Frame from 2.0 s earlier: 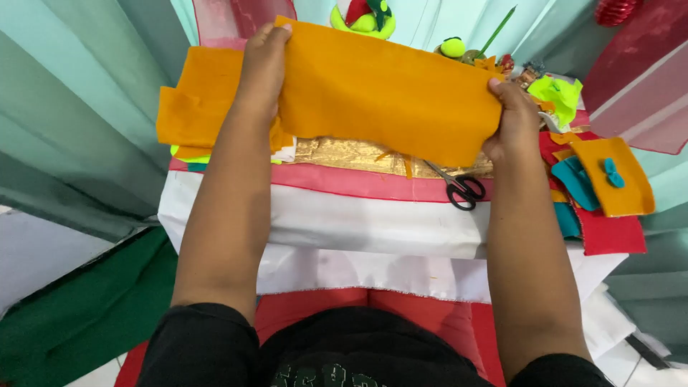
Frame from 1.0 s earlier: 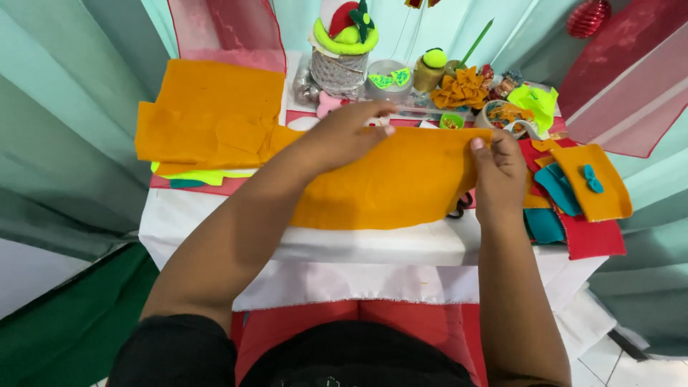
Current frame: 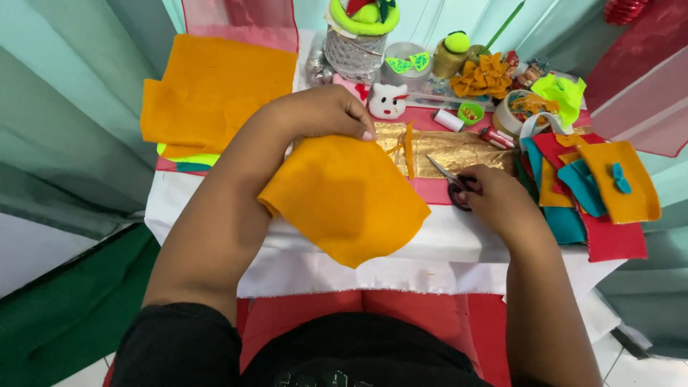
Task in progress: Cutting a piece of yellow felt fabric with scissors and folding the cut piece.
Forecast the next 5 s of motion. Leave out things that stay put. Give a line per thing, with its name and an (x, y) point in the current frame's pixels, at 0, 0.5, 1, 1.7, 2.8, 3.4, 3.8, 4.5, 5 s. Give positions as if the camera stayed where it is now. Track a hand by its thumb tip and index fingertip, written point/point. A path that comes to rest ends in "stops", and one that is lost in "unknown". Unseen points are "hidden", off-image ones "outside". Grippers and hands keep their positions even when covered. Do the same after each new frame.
yellow felt piece: (346, 196) (349, 198) (353, 211) (357, 213) (356, 208) (354, 208) (357, 209) (366, 207) (363, 201)
black-handled scissors: (451, 181) (452, 175) (443, 159) (461, 156) (452, 162) (458, 155) (461, 156) (470, 166) (455, 180)
left hand: (369, 135)/(374, 135) (374, 137)/(379, 138) (378, 144)/(385, 145) (365, 145)/(344, 141) (364, 139)/(371, 148) (367, 138)/(366, 143) (370, 145)/(360, 149) (367, 139)/(372, 139) (370, 129)/(378, 131)
right hand: (461, 195)/(461, 173) (463, 192)/(451, 166) (444, 196)/(439, 157) (441, 191)/(442, 157) (440, 189)/(439, 159) (436, 185)/(438, 156) (439, 184)/(444, 154) (447, 179)/(453, 147) (426, 191)/(442, 162)

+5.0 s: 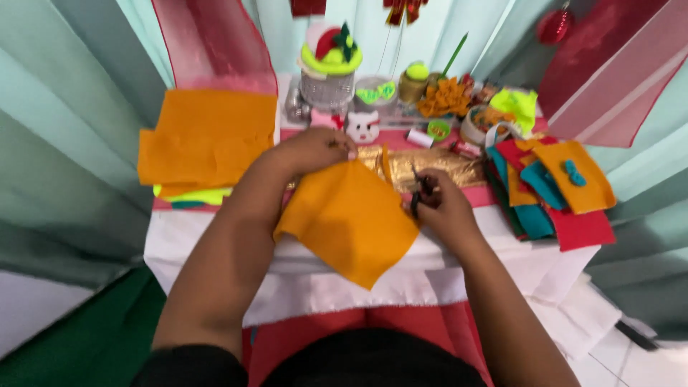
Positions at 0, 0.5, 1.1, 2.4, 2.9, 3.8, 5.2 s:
yellow felt piece: (348, 220) (348, 222) (343, 221) (344, 222) (343, 222) (344, 224) (408, 212)
black-handled scissors: (419, 189) (407, 182) (398, 195) (397, 196) (402, 194) (391, 186) (465, 143)
left hand: (346, 154)/(355, 154) (354, 161)/(361, 160) (355, 161)/(361, 159) (352, 160)/(359, 160) (352, 160)/(357, 158) (354, 161)/(359, 160) (351, 146)/(351, 141)
right hand: (406, 205)/(418, 176) (412, 202)/(405, 170) (405, 217)/(396, 184) (404, 211)/(395, 185) (405, 211)/(396, 182) (397, 203)/(387, 177) (439, 162)/(442, 144)

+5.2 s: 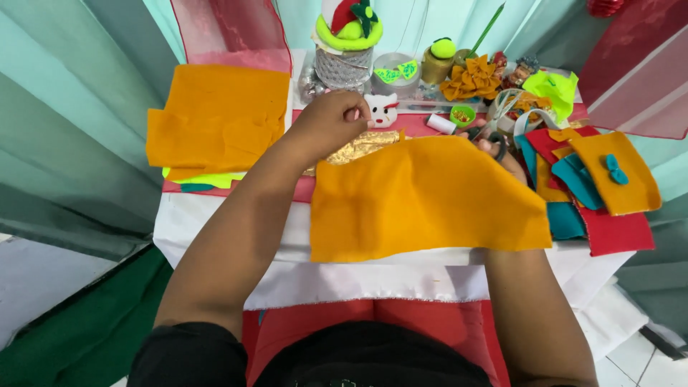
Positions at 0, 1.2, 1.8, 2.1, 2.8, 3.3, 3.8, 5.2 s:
yellow felt piece: (425, 201) (384, 140) (394, 153) (379, 160) (414, 151) (376, 157) (374, 158) (373, 166)
black-handled scissors: (492, 129) (419, 84) (431, 97) (436, 138) (486, 119) (450, 157) (476, 165) (431, 182)
left hand: (367, 128)/(367, 123) (389, 105)/(388, 105) (390, 125)/(385, 126) (385, 125)/(378, 108) (389, 120)/(371, 107) (381, 117)/(381, 93) (373, 104)/(372, 99) (380, 110)/(391, 108)
right hand: (461, 149)/(466, 129) (393, 97)/(424, 65) (399, 113)/(438, 69) (414, 152)/(443, 122) (452, 123)/(506, 97) (428, 175)/(463, 145) (444, 183)/(489, 152) (414, 201)/(410, 166)

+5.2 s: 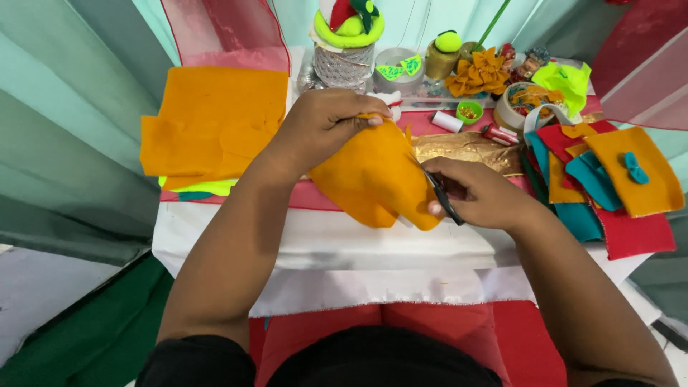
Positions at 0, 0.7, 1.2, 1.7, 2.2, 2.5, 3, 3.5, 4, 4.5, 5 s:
black-handled scissors: (435, 187) (428, 181) (428, 180) (430, 183) (419, 173) (417, 169) (416, 168) (418, 173) (409, 162) (430, 161) (423, 177)
left hand: (380, 115)/(391, 112) (376, 109)/(383, 110) (374, 108)/(381, 109) (376, 110)/(385, 112) (376, 108)/(383, 110) (372, 104)/(377, 104) (370, 100)/(377, 104) (368, 100)/(374, 111) (369, 100)/(371, 114) (373, 104)/(374, 114) (373, 104)/(375, 115)
right hand: (418, 208)/(412, 170) (414, 201)/(409, 168) (417, 198)/(412, 164) (411, 205)/(409, 170) (401, 191)/(396, 155) (403, 191)/(397, 152) (400, 188)/(397, 154) (402, 192)/(400, 156) (393, 182)/(390, 149) (420, 180)/(412, 145) (410, 196)/(400, 164)

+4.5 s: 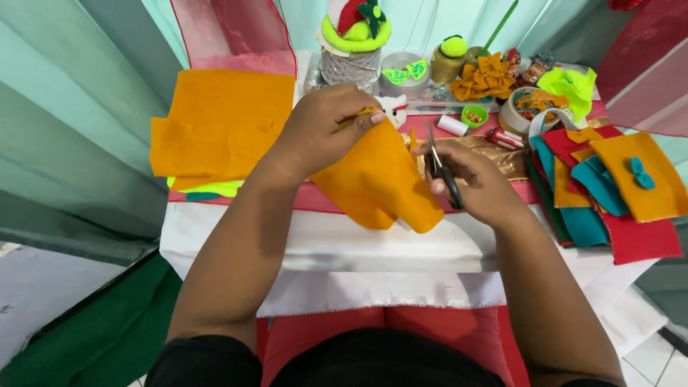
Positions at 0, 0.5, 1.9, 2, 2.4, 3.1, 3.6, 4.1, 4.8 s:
black-handled scissors: (437, 164) (431, 180) (413, 159) (413, 160) (437, 152) (431, 170) (417, 169) stops
right hand: (427, 183)/(419, 148) (418, 199)/(408, 167) (395, 180)/(396, 144) (395, 179)/(396, 143) (416, 166)/(422, 131) (418, 192)/(416, 155) (404, 190)/(405, 152) (400, 182)/(403, 147) (399, 184)/(402, 150)

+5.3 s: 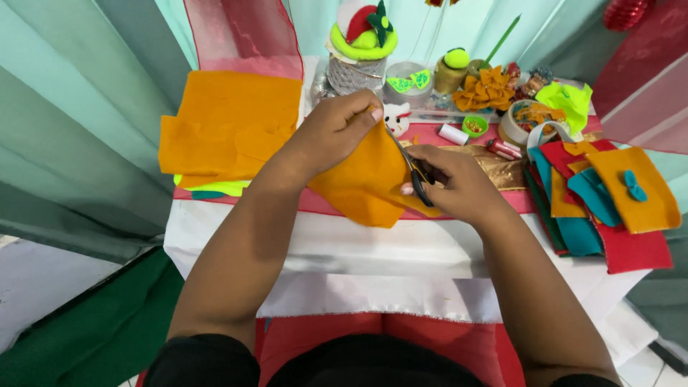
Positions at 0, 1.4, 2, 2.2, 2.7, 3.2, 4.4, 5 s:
yellow felt piece: (365, 180) (427, 165) (438, 166) (418, 148) (391, 128) (369, 155) (384, 234) (386, 243)
black-handled scissors: (413, 171) (521, 120) (575, 113) (563, 121) (554, 125) (535, 191) (435, 306) (441, 309)
left hand: (376, 108)/(380, 120) (384, 118)/(361, 121) (363, 138)/(366, 129) (339, 103)/(332, 104) (313, 59)/(320, 57) (307, 60)/(312, 54) (408, 141)/(421, 142) (454, 157)/(461, 140)
right hand: (396, 186)/(400, 150) (491, 142)/(510, 109) (540, 134)/(555, 106) (529, 131)/(558, 115) (518, 131)/(557, 113) (498, 211)/(525, 182) (432, 336)/(428, 300) (427, 324)/(429, 293)

